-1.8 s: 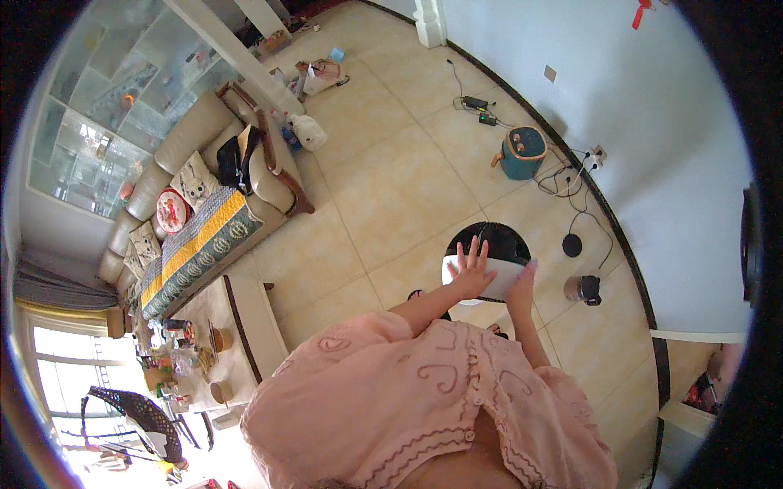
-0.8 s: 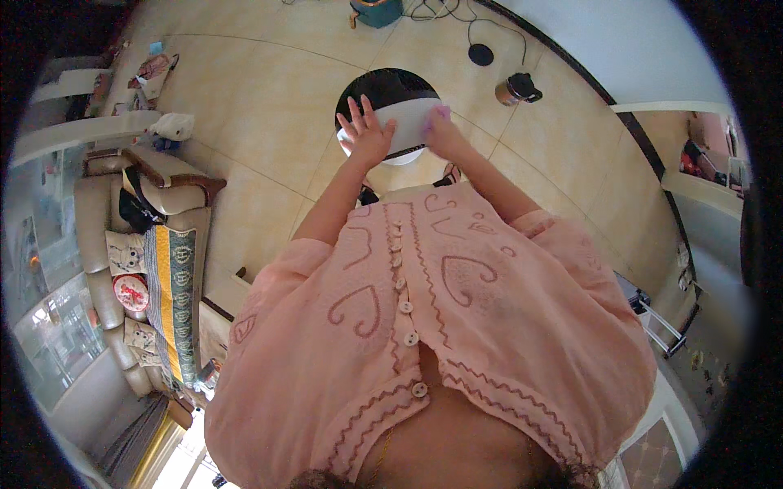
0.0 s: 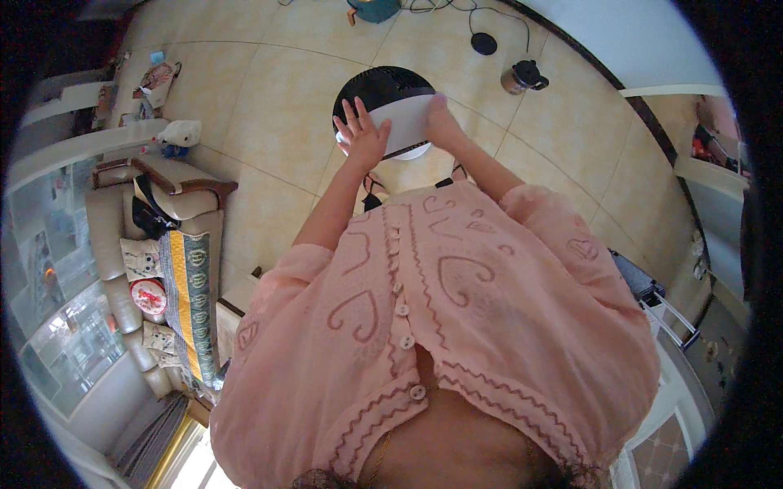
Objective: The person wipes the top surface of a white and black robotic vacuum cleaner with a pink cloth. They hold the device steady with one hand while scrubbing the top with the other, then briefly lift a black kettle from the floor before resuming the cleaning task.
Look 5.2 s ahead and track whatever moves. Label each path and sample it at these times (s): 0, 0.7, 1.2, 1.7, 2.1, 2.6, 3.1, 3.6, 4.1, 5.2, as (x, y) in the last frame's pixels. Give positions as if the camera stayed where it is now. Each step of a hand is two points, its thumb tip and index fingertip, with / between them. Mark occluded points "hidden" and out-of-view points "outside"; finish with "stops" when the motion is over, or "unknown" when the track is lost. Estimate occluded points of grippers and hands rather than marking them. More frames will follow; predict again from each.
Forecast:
pink cleaning cloth: (437, 103) (436, 93) (430, 93) (417, 89) (393, 98) (383, 94) (355, 129) (373, 133) (373, 138) (384, 134)
right hand: (427, 122)/(436, 99) (431, 112)/(437, 95) (421, 116)/(421, 90) (422, 113)/(410, 86) (409, 124)/(383, 101) (371, 83)/(359, 68) (372, 104)/(369, 95) (406, 120)/(400, 78) (411, 117)/(405, 75) (408, 109)/(407, 65)

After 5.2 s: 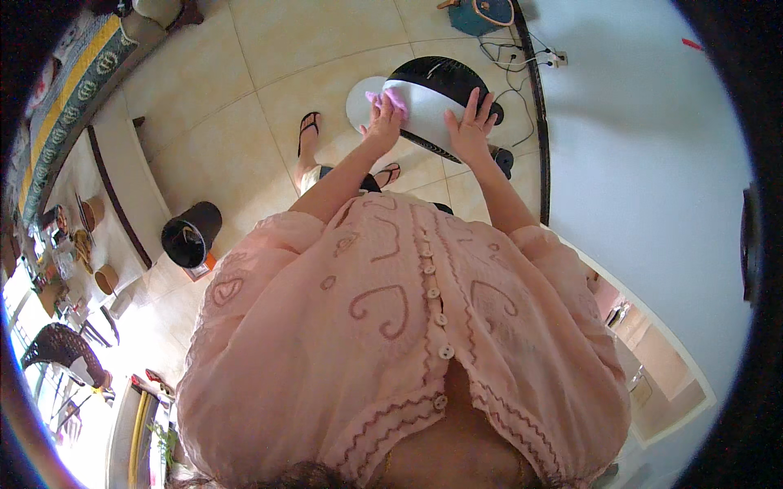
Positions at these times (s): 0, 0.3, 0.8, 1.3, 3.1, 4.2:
pink cleaning cloth: (388, 103) (376, 93) (366, 97) (422, 95) (447, 121) (456, 120)
left hand: (397, 111)/(389, 97) (384, 100)/(383, 91) (371, 112)/(364, 91) (409, 115)/(429, 94) unknown
right hand: (442, 112)/(477, 88) (448, 110)/(480, 88) (434, 129)/(470, 115) (435, 122)/(462, 108) (446, 121)/(455, 116) (431, 110)/(447, 95)

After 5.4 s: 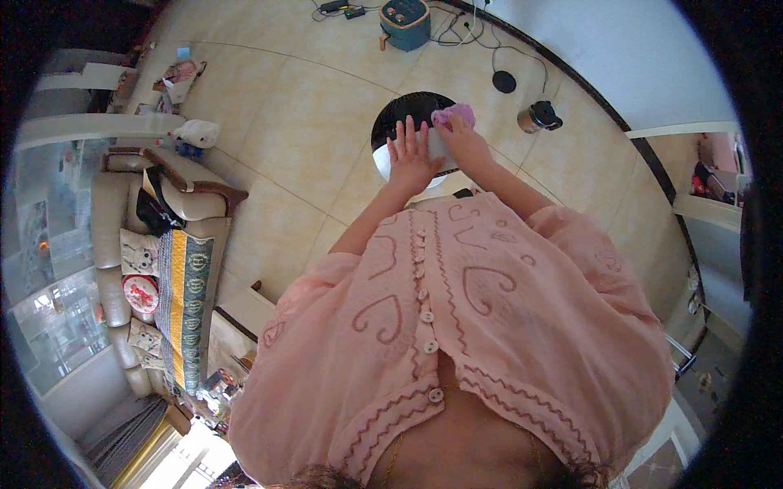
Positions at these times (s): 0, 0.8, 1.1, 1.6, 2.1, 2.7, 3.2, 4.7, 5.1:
pink cleaning cloth: (454, 117) (452, 113) (432, 95) (442, 108) (442, 112) (442, 112) (448, 117) (438, 105) (449, 106)
right hand: (450, 136)/(438, 118) (444, 127)/(435, 113) (437, 113)/(428, 98) (432, 116)/(429, 110) (427, 120)/(427, 112) (431, 118)/(429, 111) (436, 120)/(435, 115) (441, 117)/(437, 107) (449, 111)/(440, 97)

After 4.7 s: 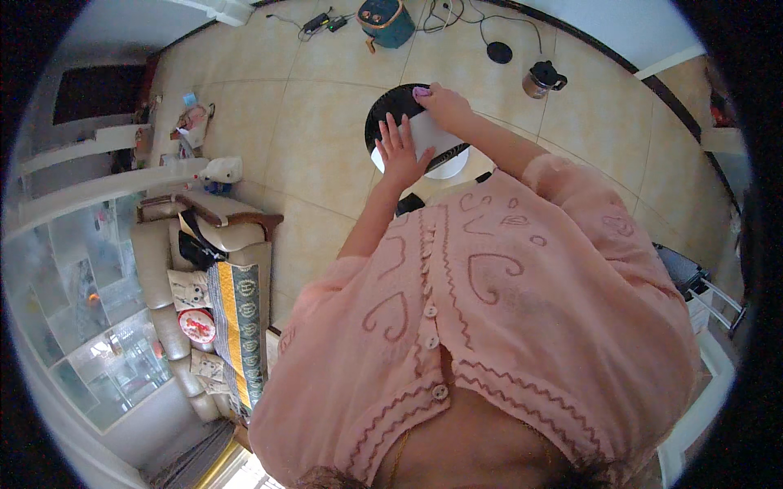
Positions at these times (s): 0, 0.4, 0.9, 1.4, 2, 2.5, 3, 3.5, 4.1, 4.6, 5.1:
pink cleaning cloth: (423, 93) (434, 91) (427, 117) (417, 124) (396, 125) (403, 110) (377, 123) (377, 134) (386, 128) (413, 122) (379, 128)
left hand: (434, 151)/(403, 117) (436, 153)/(406, 118) (409, 121)/(406, 116) (397, 130)/(380, 118) (415, 135)/(395, 114) (425, 120)/(407, 99) (388, 128)/(365, 115) (394, 137)/(375, 122) (400, 132)/(381, 116) (428, 133)/(418, 111) (383, 133)/(370, 117)
right hand: (428, 104)/(423, 95) (435, 95)/(423, 85) (430, 100)/(417, 100) (431, 99)/(437, 86) (428, 130)/(436, 98) (424, 134)/(431, 100) (416, 137)/(427, 104) (425, 132)/(435, 99) (429, 135)/(431, 105) (433, 139)/(426, 120) (422, 134)/(427, 104)

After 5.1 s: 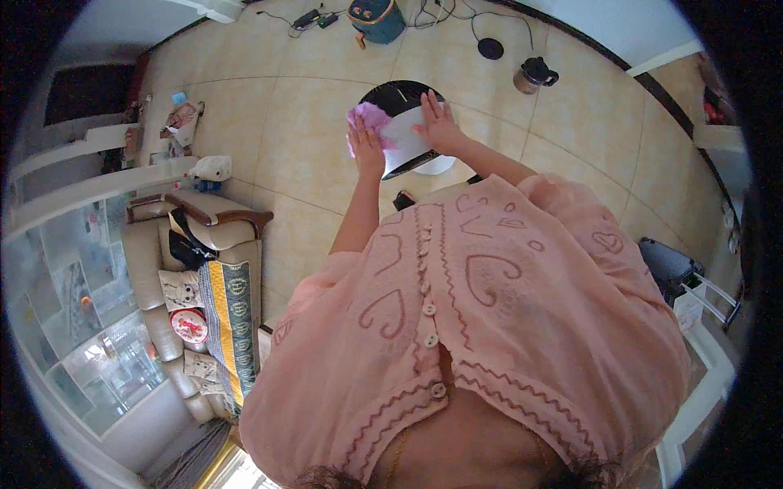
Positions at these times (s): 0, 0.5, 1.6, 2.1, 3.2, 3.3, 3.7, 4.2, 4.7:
pink cleaning cloth: (368, 123) (411, 115) (427, 110) (443, 98) (440, 103) (441, 108) (430, 109) (425, 105) (440, 100)
left hand: (373, 129)/(359, 113) (417, 124)/(399, 100) (422, 134)/(397, 105) (422, 136)/(392, 105) (417, 153)/(382, 110) (417, 154)/(382, 110) (422, 152)/(387, 107) (427, 145)/(391, 102) (420, 139)/(396, 101)
right hand: (412, 130)/(417, 100) (437, 107)/(440, 86) (422, 133)/(416, 108) (453, 122)/(436, 99) (438, 128)/(433, 104) (443, 134)/(438, 114) (436, 134)/(426, 111) (425, 133)/(421, 102) (452, 121)/(446, 106)

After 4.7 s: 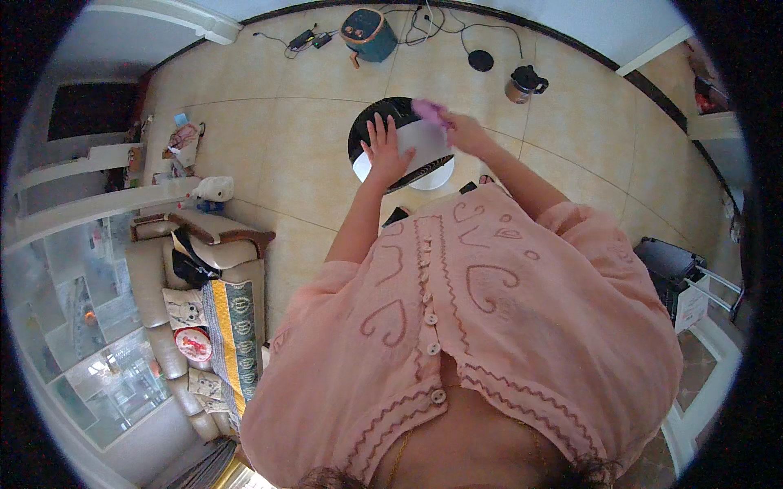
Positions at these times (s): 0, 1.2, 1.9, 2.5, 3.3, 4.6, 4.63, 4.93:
pink cleaning cloth: (432, 115) (394, 134) (399, 138) (377, 153) (367, 151) (402, 132) (403, 131) (402, 124)
left hand: (414, 154)/(389, 118) (407, 150)/(390, 126) (412, 152)/(386, 134) (376, 156)/(356, 155) (365, 157)/(350, 153) (419, 149)/(395, 125) (420, 148)/(397, 124) (414, 149)/(391, 124)
right hand: (445, 135)/(438, 120) (422, 141)/(410, 118) (423, 138)/(421, 108) (417, 141)/(426, 104) (413, 148)/(418, 114) (411, 145)/(396, 121) (409, 148)/(394, 123) (406, 154)/(391, 126)

